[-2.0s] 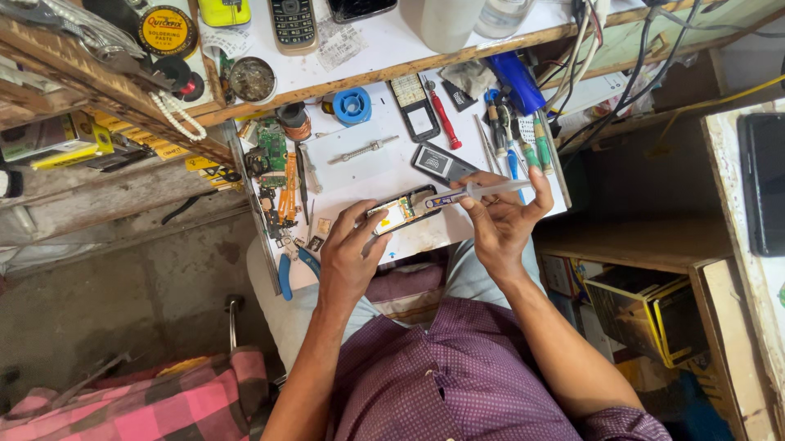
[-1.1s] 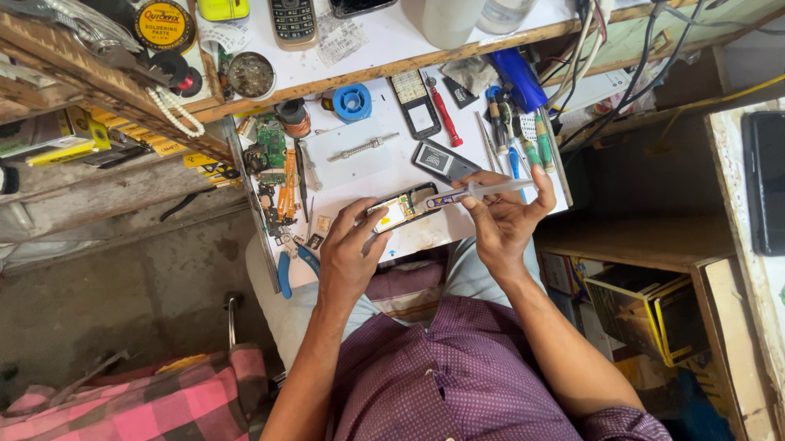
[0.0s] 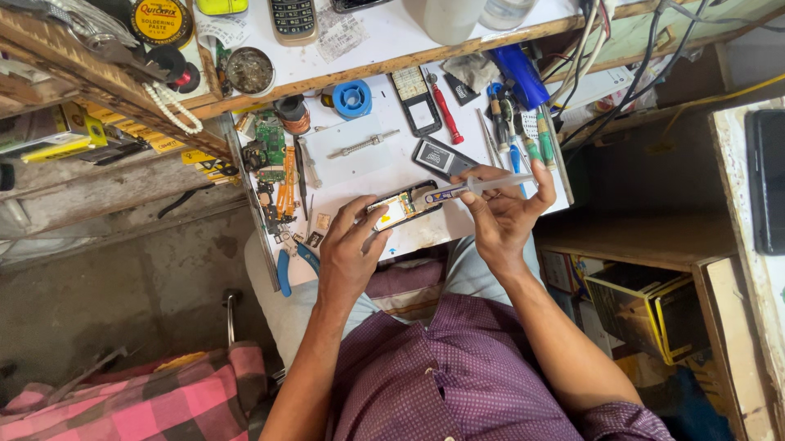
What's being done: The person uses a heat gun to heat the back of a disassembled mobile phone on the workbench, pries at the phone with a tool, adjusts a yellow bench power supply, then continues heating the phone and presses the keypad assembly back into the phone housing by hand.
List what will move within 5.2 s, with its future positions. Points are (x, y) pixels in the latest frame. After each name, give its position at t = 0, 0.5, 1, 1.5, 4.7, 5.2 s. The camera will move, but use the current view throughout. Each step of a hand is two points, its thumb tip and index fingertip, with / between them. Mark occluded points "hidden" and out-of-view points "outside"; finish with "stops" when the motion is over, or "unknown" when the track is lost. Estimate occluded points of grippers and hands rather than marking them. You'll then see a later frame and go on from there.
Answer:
clear flux syringe: (476, 187) (477, 184) (479, 188) (555, 166) hidden hidden
left hand: (389, 235)/(384, 206) (388, 235)/(383, 206) (387, 234)/(383, 206) (387, 234)/(379, 205) (386, 231)/(371, 197) (385, 230)/(371, 197)
right hand: (464, 194)/(530, 162) (464, 191)/(531, 159) (468, 194)/(536, 159) (531, 165)/(566, 149) outside outside

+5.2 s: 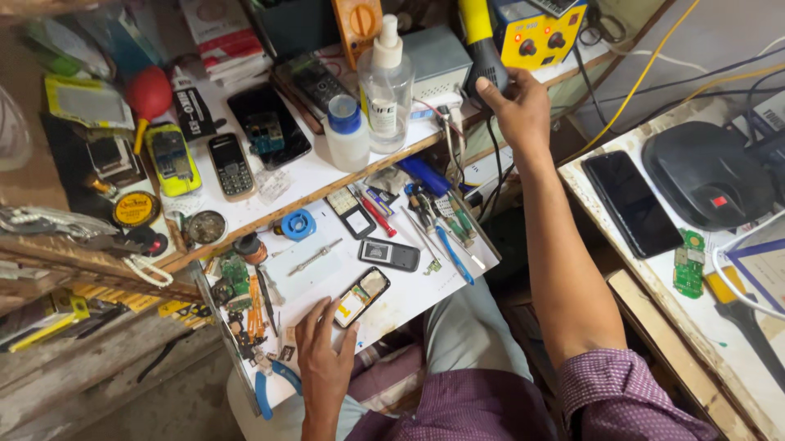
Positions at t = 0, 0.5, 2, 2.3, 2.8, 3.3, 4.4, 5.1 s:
yellow and black heat gun: (478, 37) (499, 36) (508, 313) (515, 316) (559, 311) (545, 323) (504, 336) (510, 327)
left hand: (354, 328)/(335, 301) (351, 328)/(331, 304) (496, 314)/(503, 303) (491, 322)/(500, 312) (313, 320)/(332, 271) (309, 334)/(328, 279) (327, 368)/(347, 309) (334, 360)/(351, 304)
right hand: (481, 82)/(497, 72) (502, 97)/(501, 84) (503, 350)/(526, 283) (502, 331)/(518, 296) (554, 335)/(546, 282) (539, 335)/(525, 294) (499, 360)/(488, 315) (505, 350)/(497, 301)

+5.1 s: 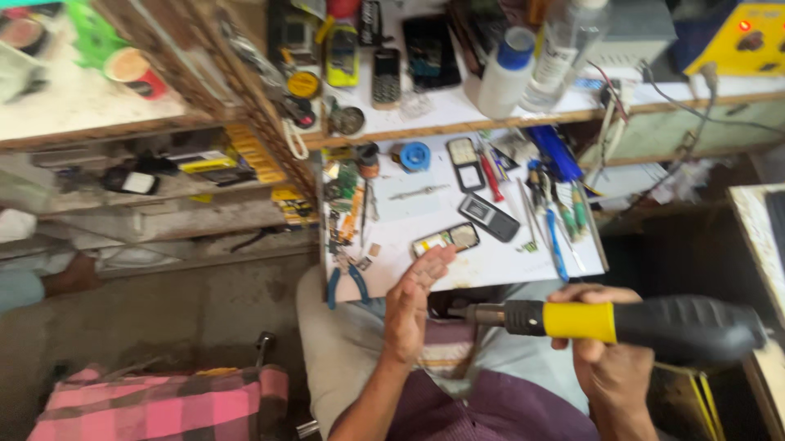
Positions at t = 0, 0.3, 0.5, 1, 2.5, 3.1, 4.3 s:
yellow and black heat gun: (604, 322) (596, 319) (613, 332) (623, 327) (623, 338) (630, 328) (619, 338)
left hand: (407, 281)/(437, 245) (407, 287)/(436, 247) (400, 293)/(433, 249) (406, 290)/(446, 246) (424, 282)/(454, 256) (425, 286)/(453, 257) (408, 286)/(445, 250)
right hand: (585, 344)/(594, 297) (560, 336)/(585, 295) (570, 340)/(594, 307) (588, 344)/(606, 308) (580, 347)/(610, 316) (594, 342)/(627, 308) (583, 350)/(617, 313)

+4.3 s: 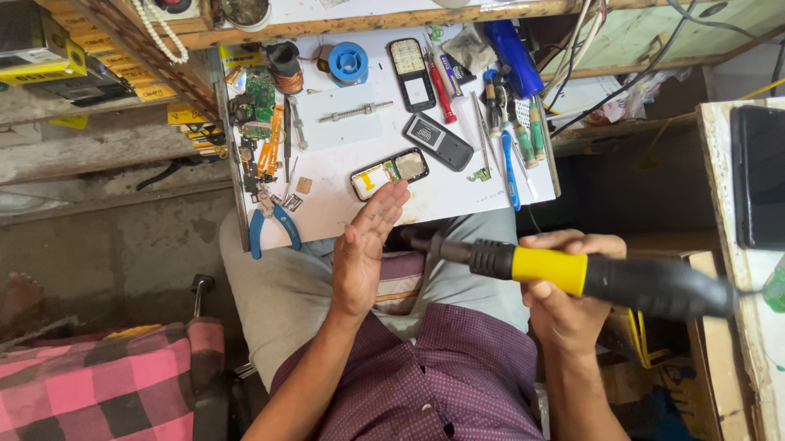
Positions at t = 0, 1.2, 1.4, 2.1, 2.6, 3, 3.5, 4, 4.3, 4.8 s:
yellow and black heat gun: (572, 273) (548, 261) (594, 257) (615, 242) (559, 252) (537, 249) (514, 237) (512, 231) (501, 220) (508, 214)
left hand: (345, 230)/(388, 183) (343, 228)/(375, 180) (354, 197)/(353, 188) (376, 204)/(357, 166) stops
right hand: (535, 288)/(570, 247) (515, 274)/(550, 237) (556, 271)/(594, 234) (576, 242)/(631, 222) (518, 250)/(576, 231) (494, 248)/(546, 226) (478, 241)/(521, 216) (479, 235)/(522, 211) (468, 225)/(510, 201) (474, 221)/(515, 194)

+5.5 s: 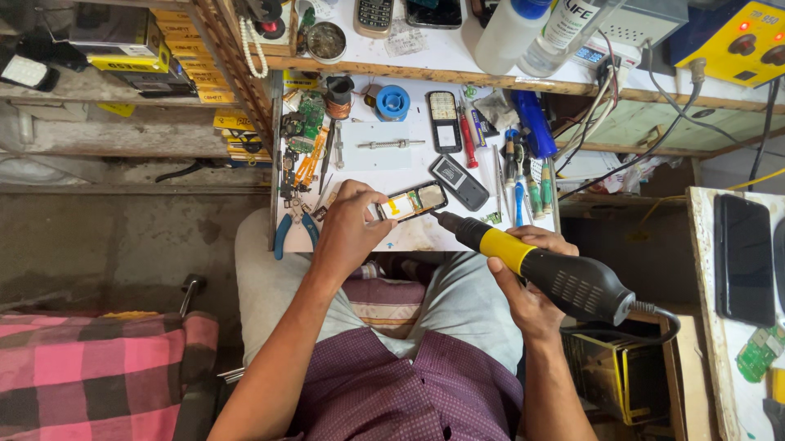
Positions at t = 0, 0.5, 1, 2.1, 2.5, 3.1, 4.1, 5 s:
yellow and black heat gun: (521, 257) (526, 259) (532, 261) (533, 264) (538, 268) (534, 238) (494, 202) (490, 200)
left hand: (393, 225)/(385, 200) (399, 221)/(388, 182) (402, 219)/(391, 189) (393, 222)/(394, 180) (386, 227)/(387, 191) (395, 237)/(392, 208) (398, 241)/(393, 214) (396, 244)/(393, 213)
right hand: (488, 259)/(529, 240) (493, 261)/(536, 242) (499, 261)/(540, 245) (500, 264)/(542, 250) (504, 266)/(547, 251) (504, 244)/(548, 222) (468, 210)/(495, 184) (465, 208)/(491, 182)

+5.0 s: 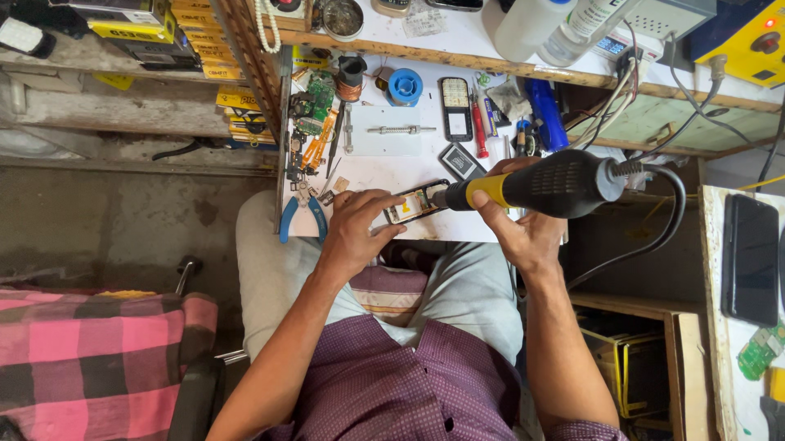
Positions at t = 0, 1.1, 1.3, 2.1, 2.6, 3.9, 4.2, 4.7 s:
right hand: (476, 198)/(504, 173) (480, 211)/(511, 185) (477, 210)/(508, 184) (475, 206)/(503, 179) (475, 205)/(503, 178) (470, 198)/(500, 172) (474, 200)/(504, 172) (484, 212)/(517, 183)

